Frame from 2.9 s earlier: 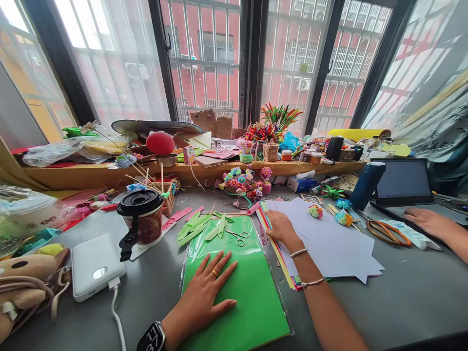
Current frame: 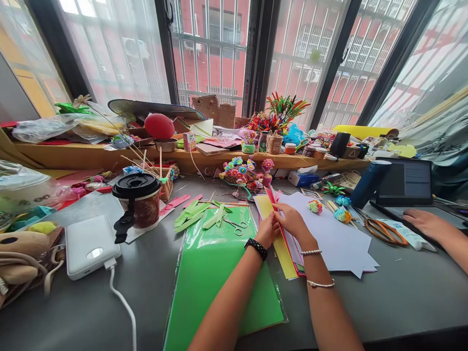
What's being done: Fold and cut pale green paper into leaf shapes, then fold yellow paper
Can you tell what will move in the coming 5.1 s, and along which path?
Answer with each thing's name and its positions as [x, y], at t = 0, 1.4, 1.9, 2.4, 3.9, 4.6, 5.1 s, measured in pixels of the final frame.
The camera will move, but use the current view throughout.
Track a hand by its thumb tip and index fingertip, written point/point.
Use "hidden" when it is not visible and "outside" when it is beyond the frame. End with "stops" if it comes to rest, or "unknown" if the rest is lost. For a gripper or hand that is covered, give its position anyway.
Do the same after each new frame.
yellow paper sheet: hidden [281, 239] [279, 239] [280, 237] [230, 227] [242, 243] [241, 231]
left hand: [275, 208]/[279, 213] [277, 214]/[279, 214] [278, 214]/[278, 218] [276, 214]/[278, 217] [204, 207]/[205, 208] [214, 201]/[218, 205] [214, 211]/[215, 211]
right hand: [276, 212]/[271, 205] [275, 213]/[272, 203] [276, 211]/[272, 205] [277, 210]/[273, 204] [266, 208]/[262, 203] [269, 207]/[263, 205] [270, 205]/[269, 209]

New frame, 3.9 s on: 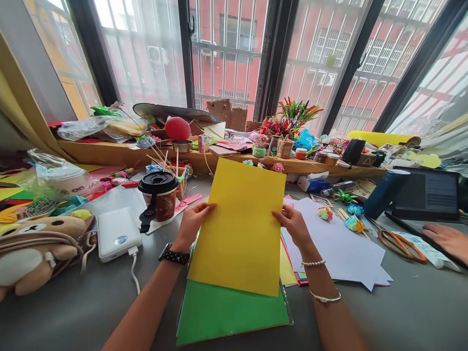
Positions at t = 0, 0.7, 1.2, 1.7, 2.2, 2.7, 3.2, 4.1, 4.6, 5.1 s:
yellow paper sheet: [241, 226] [251, 242] [250, 231] [250, 230] [242, 245] [242, 245] [244, 231] [258, 193] [270, 192] [274, 194]
left hand: [217, 205]/[217, 207] [226, 201]/[229, 204] [226, 210]/[226, 210] [223, 208]/[224, 209] [221, 203]/[233, 206] [232, 213]/[234, 207] [238, 209]/[239, 199] [247, 182]/[247, 180] [251, 193]/[247, 192] [248, 195]/[249, 197]
right hand: [276, 211]/[272, 206] [278, 209]/[272, 208] [279, 208]/[278, 211] [283, 207]/[281, 207] [261, 245]/[250, 223] [252, 248]/[243, 223] [261, 197]/[255, 187] [278, 178]/[275, 160] [293, 171]/[294, 160] [295, 175]/[297, 159]

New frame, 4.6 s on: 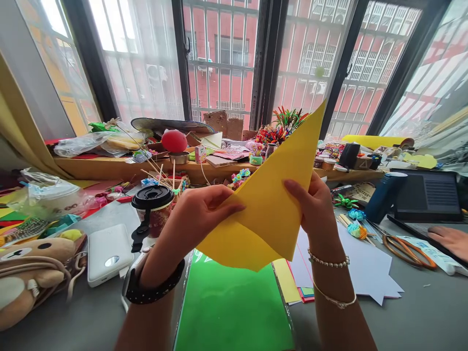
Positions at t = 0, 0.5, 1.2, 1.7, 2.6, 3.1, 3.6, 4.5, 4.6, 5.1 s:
yellow paper sheet: [265, 205] [269, 207] [255, 206] [256, 210] [250, 210] [243, 240] [244, 255] [249, 252] stops
left hand: [245, 207]/[242, 205] [241, 209]/[243, 211] [228, 193]/[228, 192] [226, 197]/[228, 196] [230, 194]/[236, 184] [247, 159]/[256, 145] [249, 155]/[263, 167] [262, 163]/[284, 160] [260, 163]/[282, 160] [251, 171]/[261, 158]
right hand: [287, 182]/[288, 170] [289, 186]/[291, 169] [278, 203]/[272, 180] [278, 201]/[273, 184] [273, 218]/[263, 193] [269, 237]/[252, 214] [276, 255]/[249, 228] [257, 234]/[251, 222] [256, 234]/[251, 222] [257, 225]/[253, 211]

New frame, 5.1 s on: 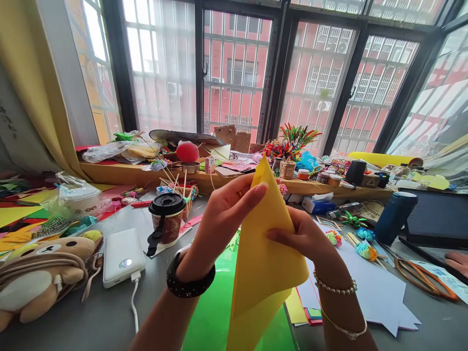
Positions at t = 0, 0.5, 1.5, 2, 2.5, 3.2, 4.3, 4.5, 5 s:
yellow paper sheet: [263, 258] [249, 274] [259, 192] [250, 190] [263, 210] [258, 228] [256, 234] stops
left hand: [268, 187]/[275, 175] [262, 188]/[263, 194] [234, 227]/[246, 228] [264, 220]/[277, 200] [270, 205]/[267, 203] [254, 221]/[250, 221] [251, 231]/[248, 228] [248, 229]/[247, 226] [246, 228]/[248, 224]
right hand: [269, 235]/[264, 222] [269, 245]/[254, 223] [310, 190]/[307, 182] [279, 197]/[278, 185] [248, 218]/[245, 208] [285, 212]/[285, 203] [293, 216]/[295, 209] [294, 217]/[295, 210] [300, 212]/[297, 203]

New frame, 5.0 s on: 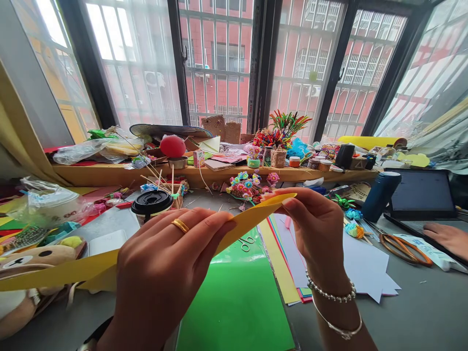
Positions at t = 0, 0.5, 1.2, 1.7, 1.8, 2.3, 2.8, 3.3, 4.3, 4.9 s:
yellow paper sheet: [238, 226] [239, 226] [238, 228] [239, 232] [237, 228] [240, 235] [238, 240] [235, 245] [234, 245] [229, 249]
left hand: [227, 223]/[229, 218] [229, 227]/[230, 221] [225, 229]/[228, 223] [228, 230]/[229, 223] [226, 227]/[227, 222] [232, 226]/[237, 224] [238, 226]/[237, 223] [239, 224]/[238, 223] [235, 223]/[237, 222] [231, 224]/[234, 226]
right hand: [284, 201]/[280, 192] [286, 201]/[284, 195] [292, 203]/[285, 204] [310, 193]/[289, 196] [326, 189]/[297, 192] [266, 222]/[265, 211] [266, 217]/[266, 209] [267, 215]/[267, 210] [274, 211]/[280, 206] [278, 210]/[287, 209]

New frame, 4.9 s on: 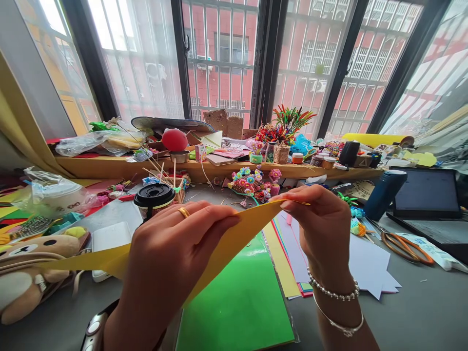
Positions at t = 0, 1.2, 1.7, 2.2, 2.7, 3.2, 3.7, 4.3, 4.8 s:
yellow paper sheet: [230, 242] [224, 238] [226, 232] [239, 223] [246, 223] [245, 225] [238, 225] [235, 236] [243, 244]
left hand: [233, 217]/[236, 219] [225, 219]/[227, 219] [230, 189]/[231, 188] [232, 193]/[233, 192] [229, 206]/[231, 208] [244, 198]/[245, 202] [237, 180]/[236, 183] [233, 188]/[231, 189] [229, 205]/[229, 204]
right hand: [282, 203]/[291, 203] [311, 186]/[282, 182] [240, 228]/[237, 206] [268, 200]/[268, 192] [277, 200]/[277, 189] [271, 209]/[269, 197] [266, 216]/[259, 197] [253, 204]/[247, 200] [248, 211]/[250, 216]

